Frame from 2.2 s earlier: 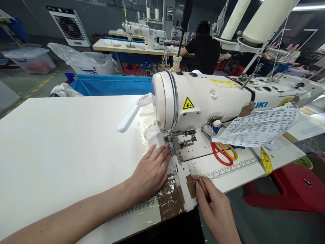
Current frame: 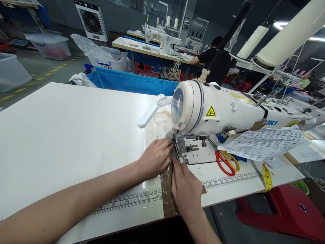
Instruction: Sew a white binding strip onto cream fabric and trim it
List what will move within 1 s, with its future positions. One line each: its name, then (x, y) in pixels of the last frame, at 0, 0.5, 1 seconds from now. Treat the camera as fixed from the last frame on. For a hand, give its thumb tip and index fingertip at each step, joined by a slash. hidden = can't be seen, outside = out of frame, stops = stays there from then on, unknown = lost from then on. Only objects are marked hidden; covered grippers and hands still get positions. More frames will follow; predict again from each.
red and yellow scissors: (225, 161) (225, 161) (228, 169)
wooden-handled awl: (177, 158) (203, 150) (209, 146)
cream fabric with white binding: (164, 125) (165, 121) (165, 118)
right hand: (178, 172)/(174, 159) (201, 154)/(199, 147) (231, 172)/(232, 171)

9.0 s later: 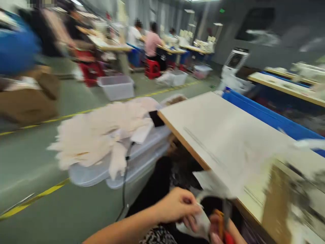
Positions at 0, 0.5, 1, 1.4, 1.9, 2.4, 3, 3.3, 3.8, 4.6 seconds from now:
red and yellow scissors: hidden outside outside (227, 240) outside outside outside outside outside outside
cream fabric with white binding: (216, 184) (226, 178) (225, 177) (228, 174) (230, 179) (229, 182) (227, 179) stops
left hand: (205, 211)/(199, 216) (204, 203)/(196, 213) (206, 206)/(197, 214) (215, 204)/(205, 211) (219, 223)/(209, 228) (227, 240)/(211, 234) (221, 229)/(208, 228) (217, 221)/(206, 223) (214, 215)/(203, 222) (216, 221)/(205, 227)

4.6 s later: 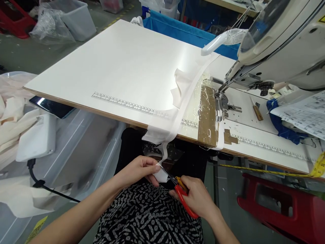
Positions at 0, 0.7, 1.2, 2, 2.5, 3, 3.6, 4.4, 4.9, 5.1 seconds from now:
red and yellow scissors: (179, 190) (178, 189) (179, 188) (179, 178) (245, 192) (212, 188) (181, 184) (180, 183) (178, 182) (176, 181)
cream fabric with white binding: (167, 125) (167, 127) (167, 125) (166, 126) (159, 144) (168, 121) (169, 121) stops
left hand: (165, 167)/(162, 175) (169, 170)/(164, 178) (169, 170)/(166, 179) (169, 164)/(170, 166) (169, 106)/(172, 107) (156, 156)/(152, 162) (157, 164)/(155, 172) (161, 165)/(158, 174) stops
right hand: (169, 189)/(187, 192) (171, 186)/(186, 190) (172, 186)/(185, 191) (170, 171)/(172, 175) (225, 184)/(226, 182) unknown

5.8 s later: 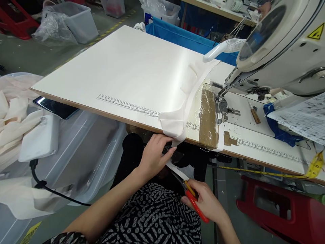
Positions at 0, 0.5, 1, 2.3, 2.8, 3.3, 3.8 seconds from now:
red and yellow scissors: (190, 194) (204, 199) (192, 183) (183, 180) (182, 181) (187, 172) (175, 176)
cream fabric with white binding: (175, 123) (159, 128) (153, 125) (149, 123) stops
left hand: (172, 147)/(171, 142) (139, 149)/(139, 148) (166, 166)/(162, 174) (166, 159)/(164, 169) (168, 163)/(165, 173) (169, 164)/(167, 166) (161, 169)/(158, 173)
right hand: (179, 196)/(195, 196) (191, 195)/(202, 200) (180, 184)/(191, 187) (172, 183)/(188, 183) (171, 182)/(187, 182) (173, 173)/(173, 172) (161, 175)/(163, 176)

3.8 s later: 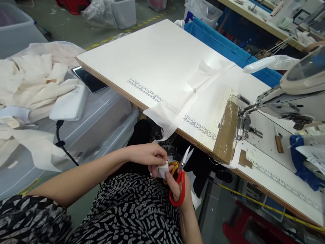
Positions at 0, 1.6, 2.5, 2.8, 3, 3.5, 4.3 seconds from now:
red and yellow scissors: (179, 178) (217, 223) (182, 178) (183, 179) (183, 178) (182, 177) (190, 184)
cream fabric with white binding: (170, 119) (183, 114) (181, 115) stops
left hand: (169, 166)/(165, 169) (172, 154)/(166, 160) (169, 157)/(164, 164) (169, 156)/(164, 165) (169, 156)/(163, 164) (169, 156)/(164, 165) (165, 145)/(164, 138)
right hand: (166, 171)/(166, 173) (204, 213)/(205, 221) (171, 178)/(188, 181) (171, 181)/(186, 183) (171, 179)/(186, 182) (171, 176)/(186, 181) (178, 179)/(192, 185)

